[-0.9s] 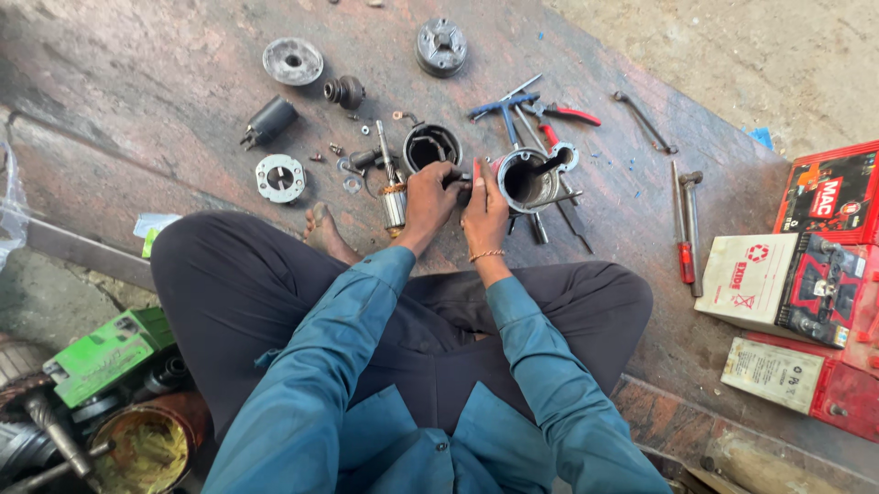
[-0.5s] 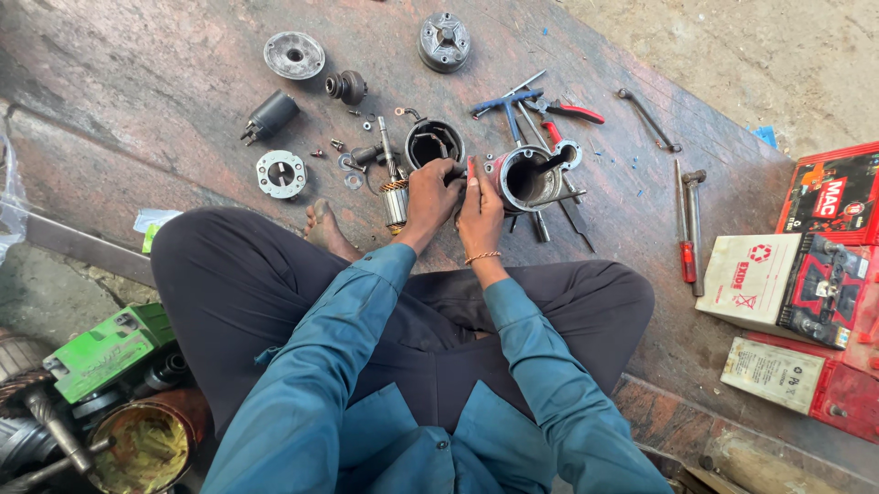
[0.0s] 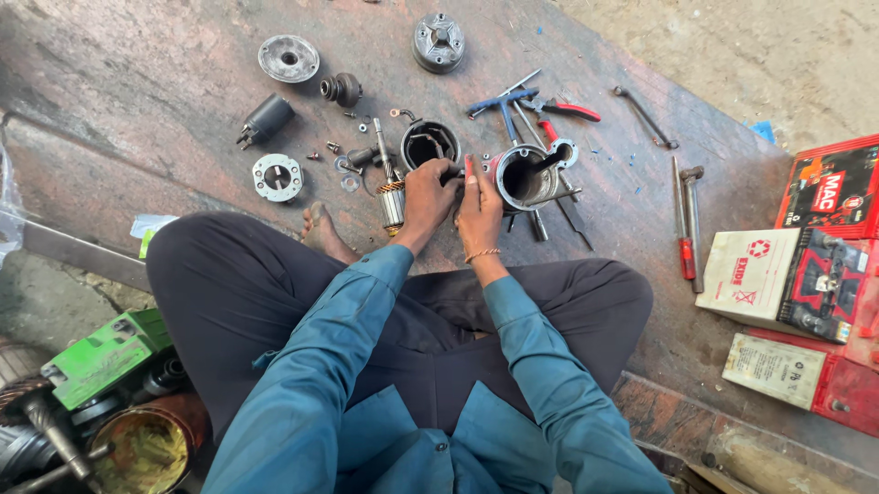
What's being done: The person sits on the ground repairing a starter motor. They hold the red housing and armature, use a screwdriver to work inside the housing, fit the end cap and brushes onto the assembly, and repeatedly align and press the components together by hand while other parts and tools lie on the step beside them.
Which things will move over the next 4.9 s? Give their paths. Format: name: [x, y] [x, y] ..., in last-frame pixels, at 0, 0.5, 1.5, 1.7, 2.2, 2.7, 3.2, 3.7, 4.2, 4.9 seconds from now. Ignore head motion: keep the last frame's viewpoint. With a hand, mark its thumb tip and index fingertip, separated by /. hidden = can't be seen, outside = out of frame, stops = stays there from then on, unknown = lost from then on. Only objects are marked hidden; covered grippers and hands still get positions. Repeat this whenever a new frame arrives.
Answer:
red and silver starter housing: [527, 174] [527, 175] [525, 198] [523, 201] [522, 208] [519, 193] [525, 160] [521, 164] [515, 165] [510, 175]
black cylindrical motor casing: [430, 145] [430, 145] [430, 145] [430, 145] [430, 145] [430, 145] [430, 145] [432, 142] [437, 154] [450, 202]
left hand: [459, 179]/[455, 169] [458, 182]/[456, 172] [449, 238]/[442, 229] [450, 248]/[441, 240] [452, 244]/[443, 238] [418, 193]/[443, 198] [433, 148]/[448, 151] [436, 181]/[433, 152] [437, 198]/[437, 168] [426, 229]/[420, 212]
right hand: [474, 171]/[475, 149] [470, 177]/[470, 157] [504, 208]/[500, 190] [505, 219]/[499, 202] [501, 226]/[494, 212] [487, 191]/[479, 173] [485, 153]/[482, 136] [477, 197]/[473, 178] [466, 200]/[463, 179] [478, 230]/[484, 232]

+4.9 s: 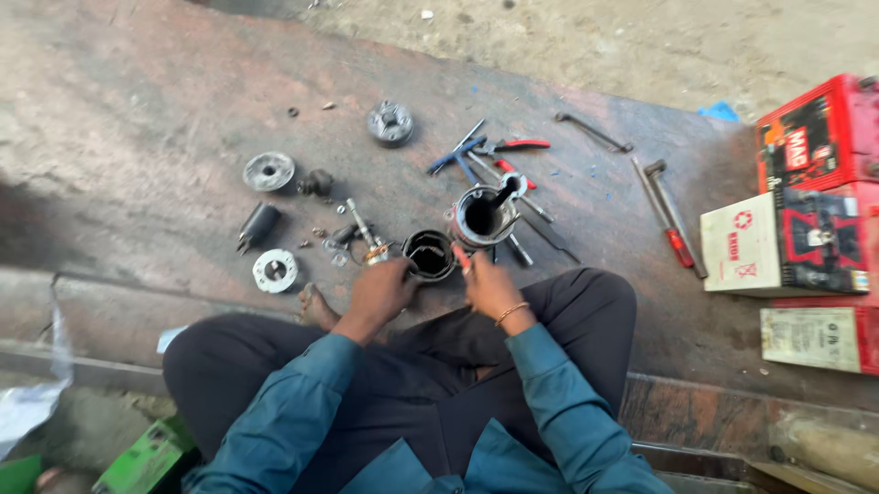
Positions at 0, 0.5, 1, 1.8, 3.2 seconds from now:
left hand: [417, 284]/[409, 270] [431, 263]/[429, 240] [424, 252]/[419, 234] [425, 266]/[411, 250] [419, 254]/[416, 249]
right hand: [467, 273]/[474, 273] [456, 260]/[458, 261] [439, 247]/[443, 246] [441, 241]/[443, 241] [443, 247]/[451, 219]

